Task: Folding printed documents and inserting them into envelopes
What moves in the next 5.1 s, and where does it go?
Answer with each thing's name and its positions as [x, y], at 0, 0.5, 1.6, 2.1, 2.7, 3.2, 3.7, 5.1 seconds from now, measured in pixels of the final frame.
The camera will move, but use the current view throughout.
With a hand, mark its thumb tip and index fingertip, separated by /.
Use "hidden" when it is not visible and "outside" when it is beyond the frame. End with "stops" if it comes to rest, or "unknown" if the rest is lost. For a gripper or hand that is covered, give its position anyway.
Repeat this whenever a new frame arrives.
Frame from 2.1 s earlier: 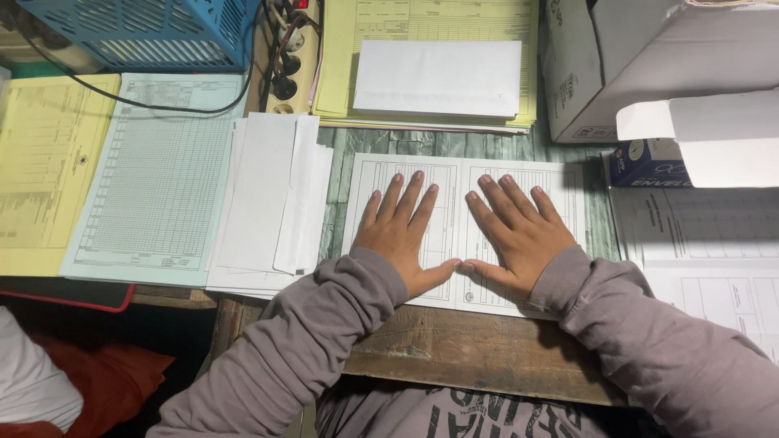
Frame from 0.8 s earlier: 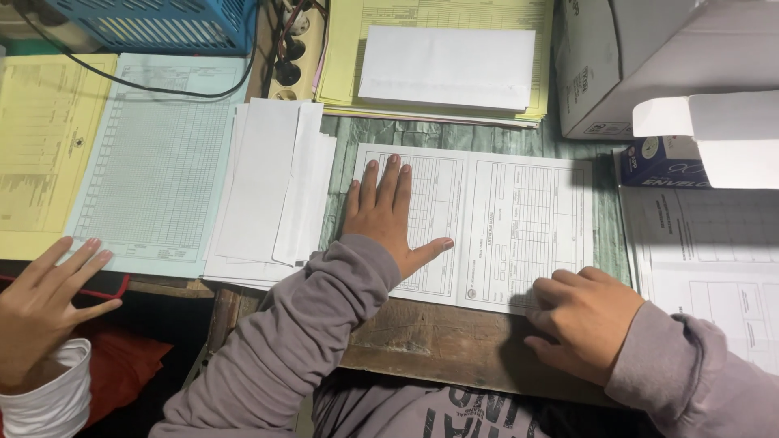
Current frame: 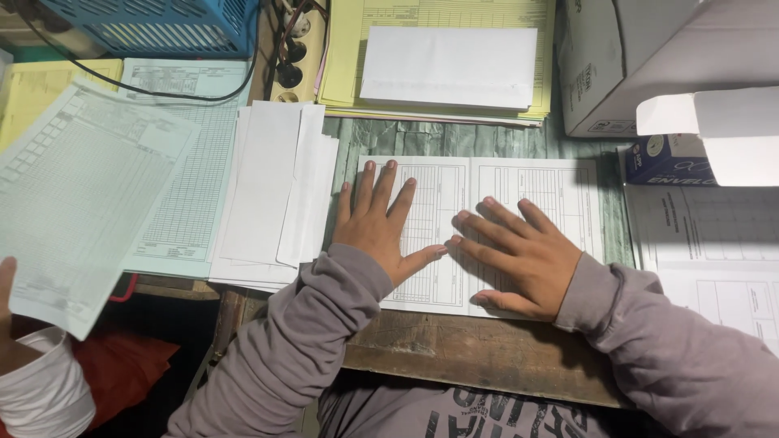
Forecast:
white envelope: [449, 67] [449, 67] [449, 67] [441, 65] [442, 113] [457, 180] [470, 161] [494, 155]
left hand: [444, 249]/[412, 178] [435, 317]/[407, 236] [461, 252]/[472, 230] [466, 253]/[472, 237] [448, 204]/[431, 168] [421, 195]/[426, 191] [419, 186]/[393, 146] [428, 185]/[401, 187]
right hand: [477, 299]/[456, 237] [472, 305]/[448, 243] [519, 250]/[510, 246] [507, 134]/[499, 76] [493, 174]/[489, 165] [494, 210]/[502, 139] [515, 187]/[510, 157] [502, 180]/[500, 184]

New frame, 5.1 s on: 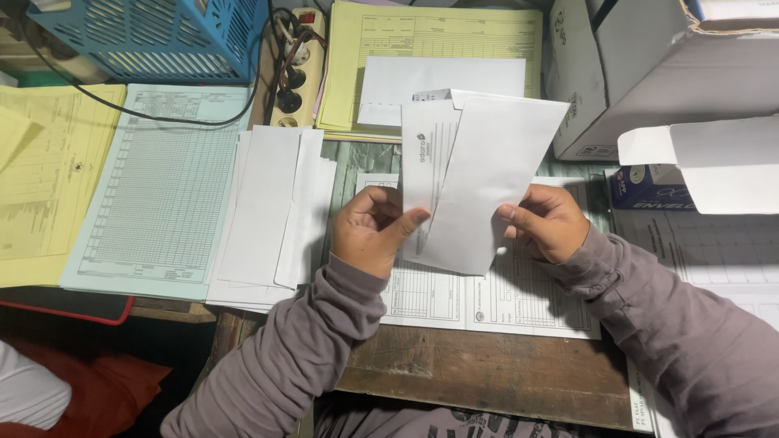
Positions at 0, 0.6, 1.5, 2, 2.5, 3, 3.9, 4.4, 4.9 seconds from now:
white envelope: [489, 180] [512, 174] [404, 167] [285, 189] [260, 176] [273, 192] [264, 206] stops
creased Adaro printed form: [428, 176] [421, 189] [480, 167] [466, 183] [467, 174] [466, 182] [473, 212] [492, 240] [492, 228]
left hand: [426, 211]/[400, 212] [404, 195]/[412, 184] [381, 208]/[393, 210] [233, 221]/[240, 197] [271, 214]/[274, 193] [310, 214]/[290, 191] [446, 227]/[433, 203] [457, 241]/[452, 229] [443, 225]/[436, 217]
right hand: [498, 204]/[495, 208] [545, 179]/[527, 160] [520, 199]/[478, 188] [549, 175]/[483, 177] [560, 166]/[491, 165] [531, 178]/[490, 173] [501, 220]/[509, 181] [496, 233]/[483, 207] [513, 229]/[490, 200]

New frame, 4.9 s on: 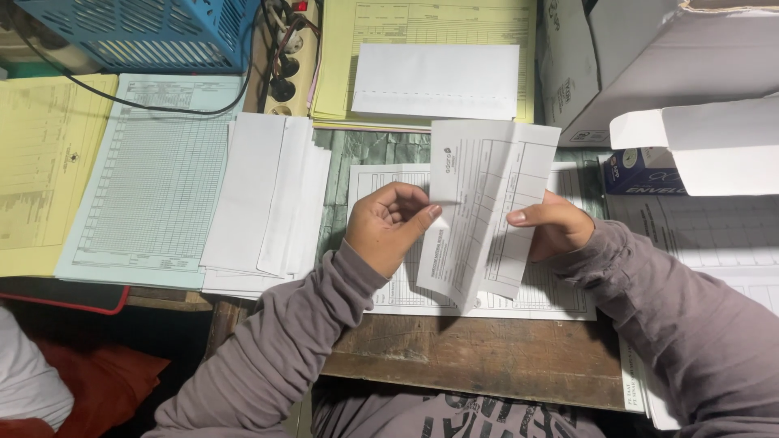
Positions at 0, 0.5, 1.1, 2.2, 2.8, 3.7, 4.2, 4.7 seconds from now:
creased Adaro printed form: [484, 212] [479, 170] [462, 167] [465, 238] stops
left hand: [436, 208]/[429, 201] [357, 173]/[348, 163] [329, 169]/[314, 159] [366, 227]/[377, 219] [395, 225]/[374, 210] [466, 288]/[471, 215] [468, 304]/[472, 214] [471, 306]/[463, 225]
right hand: [506, 213]/[483, 185] [540, 178]/[531, 142] [560, 180]/[565, 123] [558, 229]/[536, 186] [567, 223]/[546, 182] [570, 211]/[552, 189] [575, 212]/[567, 175] [465, 268]/[460, 202]

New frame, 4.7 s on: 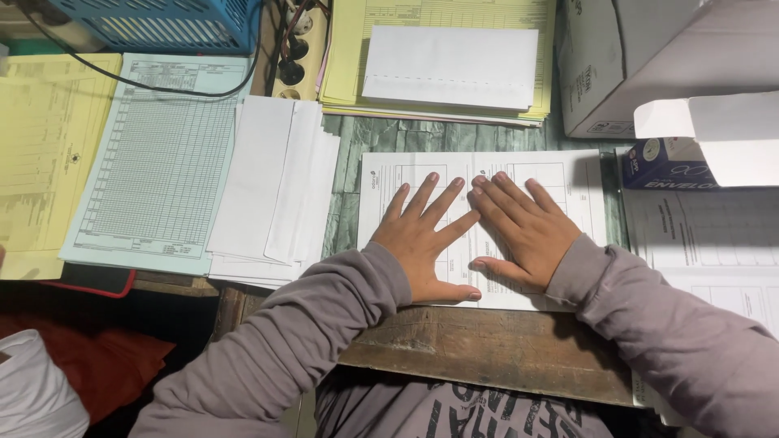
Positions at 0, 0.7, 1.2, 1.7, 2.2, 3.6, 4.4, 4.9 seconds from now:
creased Adaro printed form: [476, 230] [482, 236] [493, 236] [478, 234] stops
left hand: [479, 300]/[473, 216] [477, 276]/[427, 178] [513, 281]/[482, 187] [490, 284]/[453, 182] [484, 276]/[432, 176] [470, 282]/[437, 174] [442, 216]/[435, 173] [455, 233]/[428, 170]
right hand: [473, 261]/[470, 193] [499, 242]/[528, 175] [499, 242]/[528, 177] [478, 249]/[471, 189] [483, 240]/[499, 171] [485, 258]/[499, 181] [544, 218]/[537, 192] [520, 221]/[524, 181]

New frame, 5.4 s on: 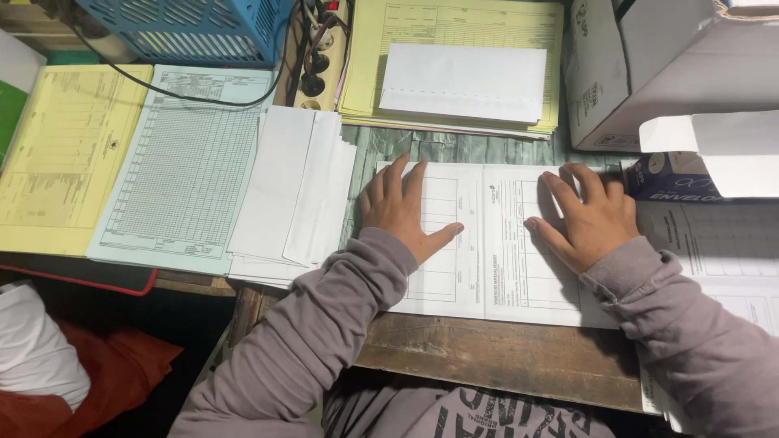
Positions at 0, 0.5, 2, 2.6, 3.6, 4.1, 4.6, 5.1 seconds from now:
white envelope: [463, 82] [463, 82] [461, 95] [463, 128] [460, 154] [471, 161] [528, 102] [485, 150]
folded form with dense tables: hidden hidden hidden hidden hidden [424, 126] [383, 145] [436, 208]
left hand: [462, 227]/[423, 165] [457, 221]/[429, 169] [450, 182]/[431, 144] [441, 176]/[428, 150] [423, 174]/[427, 174] [448, 182]/[429, 174] [380, 142]/[351, 123] [444, 165]/[451, 189]
right hand: [531, 223]/[548, 177] [534, 216]/[549, 173] [514, 161]/[513, 117] [487, 181]/[494, 180] [505, 167]/[494, 139] [474, 180]/[476, 139] [558, 113]/[558, 95] [512, 150]/[517, 141]

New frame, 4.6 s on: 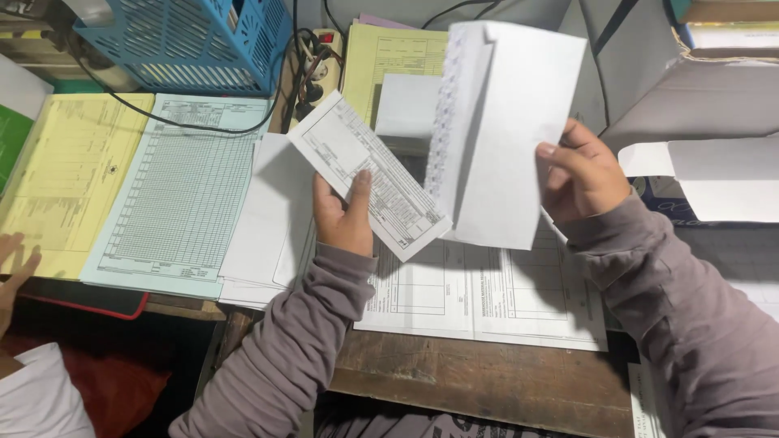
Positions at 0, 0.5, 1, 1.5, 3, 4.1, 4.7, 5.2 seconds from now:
white envelope: [509, 136] [468, 182] [465, 202] [410, 184] [277, 213] stops
folded form with dense tables: [370, 175] [420, 238] [399, 180] [471, 176] [457, 204] [472, 198] [475, 199] [478, 210]
left hand: [366, 173]/[339, 154] [428, 197]/[435, 220] [428, 215]/[419, 229] [368, 226]/[379, 240] [413, 247]/[397, 206] [447, 203]/[433, 193] [443, 203]/[439, 197] [450, 209]/[445, 209]
right hand: [538, 147]/[538, 129] [497, 180]/[502, 171] [518, 202]/[495, 210] [522, 178]/[481, 164] [482, 200]/[483, 174] [495, 197]/[489, 177] [503, 211]/[471, 194] [512, 221]/[467, 175]

